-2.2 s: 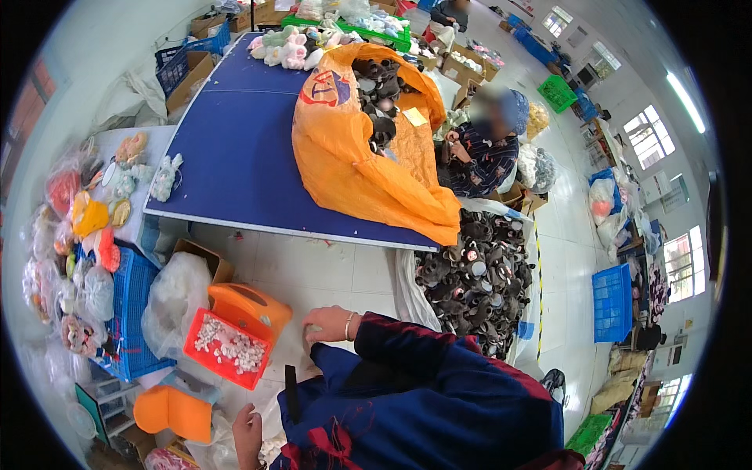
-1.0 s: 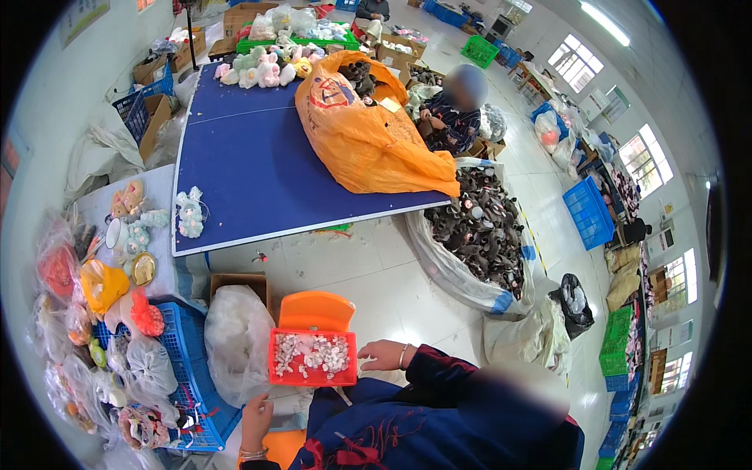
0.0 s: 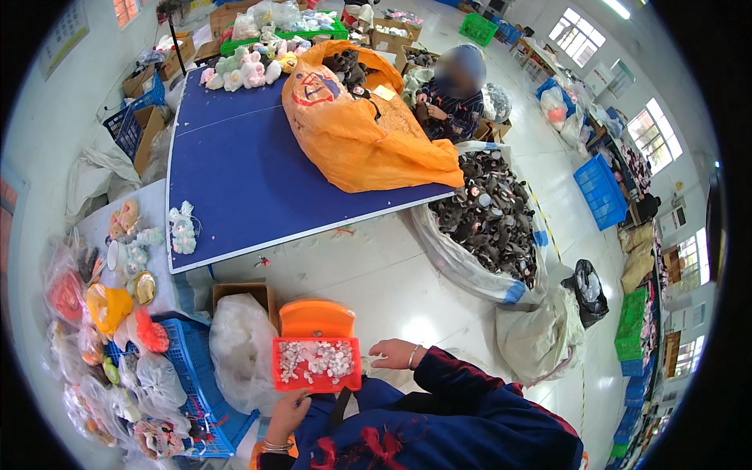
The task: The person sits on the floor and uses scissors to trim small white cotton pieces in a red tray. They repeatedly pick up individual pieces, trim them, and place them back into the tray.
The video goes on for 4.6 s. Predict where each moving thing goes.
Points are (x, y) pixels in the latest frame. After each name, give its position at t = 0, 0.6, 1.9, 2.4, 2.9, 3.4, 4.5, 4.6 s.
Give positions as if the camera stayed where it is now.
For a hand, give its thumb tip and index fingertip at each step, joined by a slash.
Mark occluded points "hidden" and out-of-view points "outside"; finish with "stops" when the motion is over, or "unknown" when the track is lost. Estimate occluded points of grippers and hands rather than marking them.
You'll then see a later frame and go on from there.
small orange seat: (268, 454) (268, 454) (268, 454) (312, 454) (303, 448) (304, 441) (300, 434) (300, 434)
left hand: (309, 401)/(304, 390) (253, 423)/(254, 416) (279, 422)/(280, 418) (324, 450)/(325, 449) (293, 442)/(295, 435) (297, 429)/(298, 424) (313, 411)/(312, 405) (316, 398)/(315, 390)
right hand: (370, 366)/(370, 356) (335, 417)/(343, 412) (364, 448)/(365, 447) (379, 440)/(385, 437) (393, 436)/(398, 434) (385, 439)/(391, 438) (294, 431)/(295, 429) (284, 428)/(284, 426)

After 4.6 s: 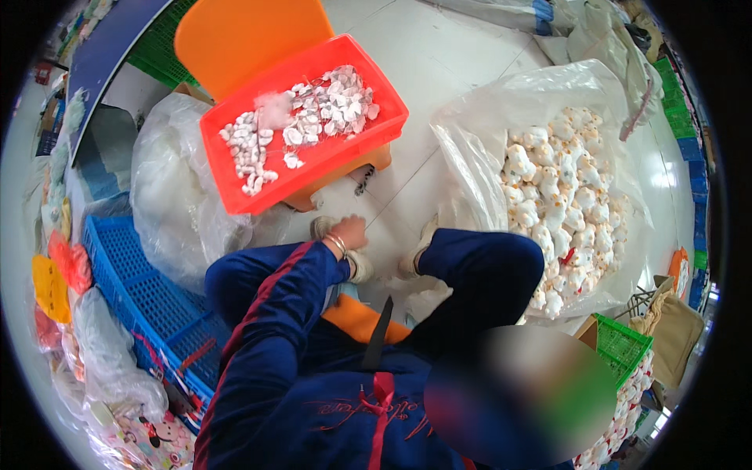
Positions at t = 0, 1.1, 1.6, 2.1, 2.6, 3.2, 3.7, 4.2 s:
black-and-white fabric scrap: (365, 179) (369, 215) (251, 143) (48, 298) (116, 316) (112, 310) (104, 320) (78, 309)
knotted white plastic bag: (103, 336) (103, 336) (103, 336) (103, 336) (102, 321) (103, 322) (100, 339) (111, 332)
left hand: (364, 240)/(359, 229) (379, 221)/(376, 223) (226, 208)/(228, 201) (56, 335)/(54, 328) (127, 343)/(104, 320) (120, 340)/(109, 320) (109, 342)/(106, 328) (85, 338)/(83, 328)
right hand: (338, 322)/(339, 318) (446, 299)/(448, 298) (463, 113)/(463, 112) (230, 170)/(226, 162) (118, 323)/(104, 279) (111, 295)/(106, 277) (83, 303)/(79, 290) (100, 312)/(97, 303)

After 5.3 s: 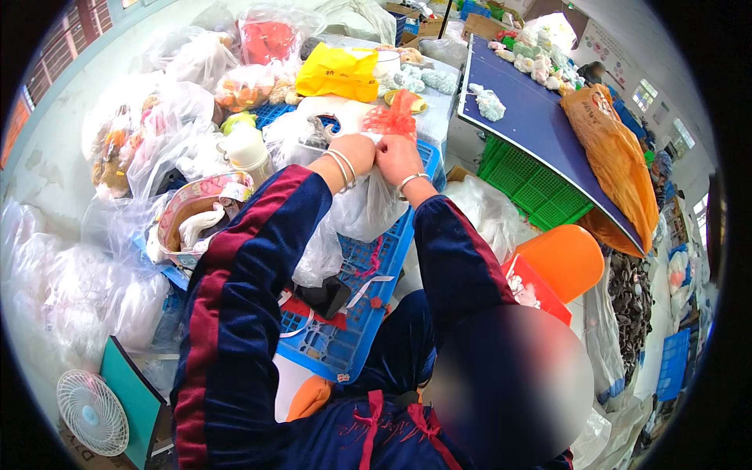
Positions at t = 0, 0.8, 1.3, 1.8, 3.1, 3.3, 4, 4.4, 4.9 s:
black-and-white fabric scrap: hidden (366, 155) (360, 146) (328, 146) hidden hidden hidden hidden hidden
knotted white plastic bag: (367, 194) (368, 188) (373, 192) (358, 175) hidden hidden hidden hidden hidden
left hand: (370, 160)/(360, 157) (361, 173)/(338, 165) (362, 154)/(354, 153) (322, 144)/(313, 139) (561, 301)/(557, 286) (559, 298)/(555, 282) (524, 293)/(520, 279) (513, 301)/(509, 289) (490, 294)/(484, 284)
right hand: (374, 152)/(377, 152) (380, 150)/(384, 152) (373, 147)/(375, 151) (365, 243)/(371, 227) (550, 391)/(548, 388) (550, 391)/(547, 387) (544, 389)/(541, 386) (545, 395)/(540, 391) (536, 397)/(532, 396)

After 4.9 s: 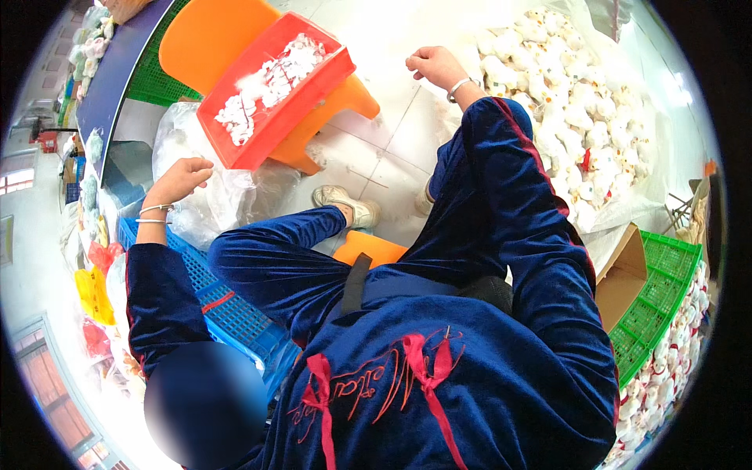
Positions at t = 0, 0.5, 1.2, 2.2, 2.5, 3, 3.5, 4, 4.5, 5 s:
red plastic tray: (274, 90) (274, 90) (281, 88) (298, 90) (283, 102) (284, 108) (326, 129) (333, 213) (324, 227) (324, 227)
orange plastic chair: (215, 47) (215, 47) (230, 44) (260, 27) (226, 40) (261, 60) stops
thin-framed eyeglasses: hidden hidden hidden hidden hidden hidden hidden hidden (294, 242) (308, 228)
left hand: (211, 172)/(212, 169) (279, 178)/(281, 177) (295, 153)/(296, 150) (320, 152)/(315, 144) (307, 164)/(304, 158) (338, 200)/(333, 179) (360, 376)/(361, 336) (273, 378)/(273, 359) (276, 305)/(276, 303) (287, 259)/(286, 262)
right hand: (405, 61)/(408, 64) (372, 70)/(379, 74) (367, 25)/(354, 42) (404, 28)/(399, 47) (363, 54)/(375, 59) (374, 64)/(383, 59) (466, 74)/(477, 81) (450, 171)/(459, 164) (405, 180)/(410, 169) (360, 225)/(376, 216)

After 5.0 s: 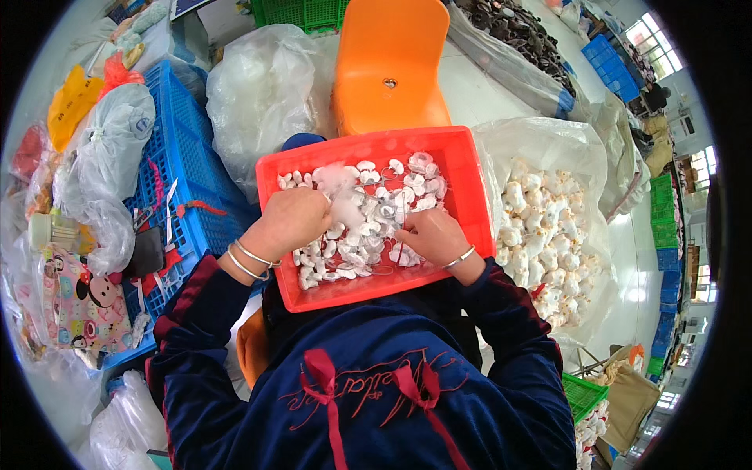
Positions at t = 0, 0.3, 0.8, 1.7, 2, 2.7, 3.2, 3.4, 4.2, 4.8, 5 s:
thin-framed eyeglasses: (364, 206) (368, 202) (422, 197) (454, 186) (458, 167) (488, 141) hidden hidden hidden hidden hidden
left hand: (324, 218)/(314, 220) (325, 214)/(315, 214) (371, 191)/(367, 180) (380, 163)/(376, 167) (391, 145)/(392, 148) (348, 142)/(353, 135) unknown
right hand: (400, 231)/(410, 233) (412, 223)/(417, 224) (481, 186)/(484, 179) (515, 184)/(517, 175) (516, 173)/(520, 163) (578, 169)/(582, 171) unknown

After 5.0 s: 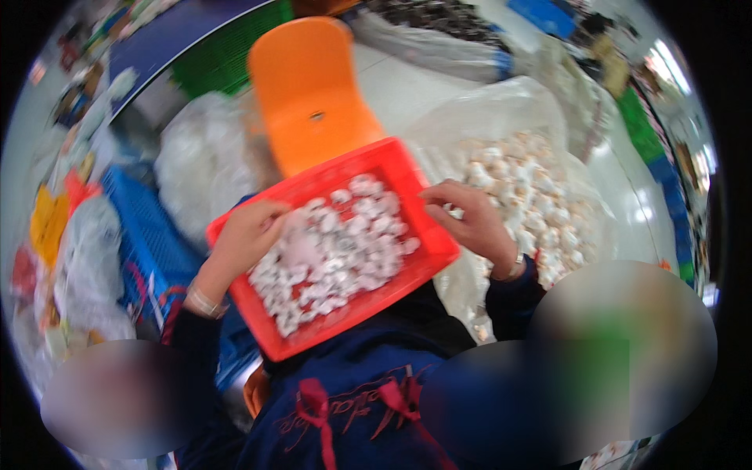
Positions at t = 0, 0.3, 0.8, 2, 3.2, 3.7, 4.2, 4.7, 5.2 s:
metal scissor-handled forceps: (343, 244) (343, 244) (334, 230) (384, 198) (383, 192) (348, 218) (342, 232) stops
wad of white stuffing: (301, 241) (301, 241) (301, 241) (316, 244) (269, 271) stops
small white fabric piece: hidden hidden hidden hidden (330, 239) (318, 216) (312, 231) stops
left hand: (281, 221)/(285, 211) (280, 216)/(283, 210) (279, 233)/(282, 227) (309, 246)/(311, 237) (323, 240)/(327, 234) (316, 223)/(318, 226) (304, 228)/(314, 238) stops
right hand: (428, 209)/(424, 198) (372, 224)/(367, 216) (358, 239)/(342, 216) (395, 236)/(389, 226) (391, 234)/(387, 218) (394, 239)/(387, 220) (386, 249)/(381, 234) (384, 251)/(378, 235) (379, 259)/(373, 231)

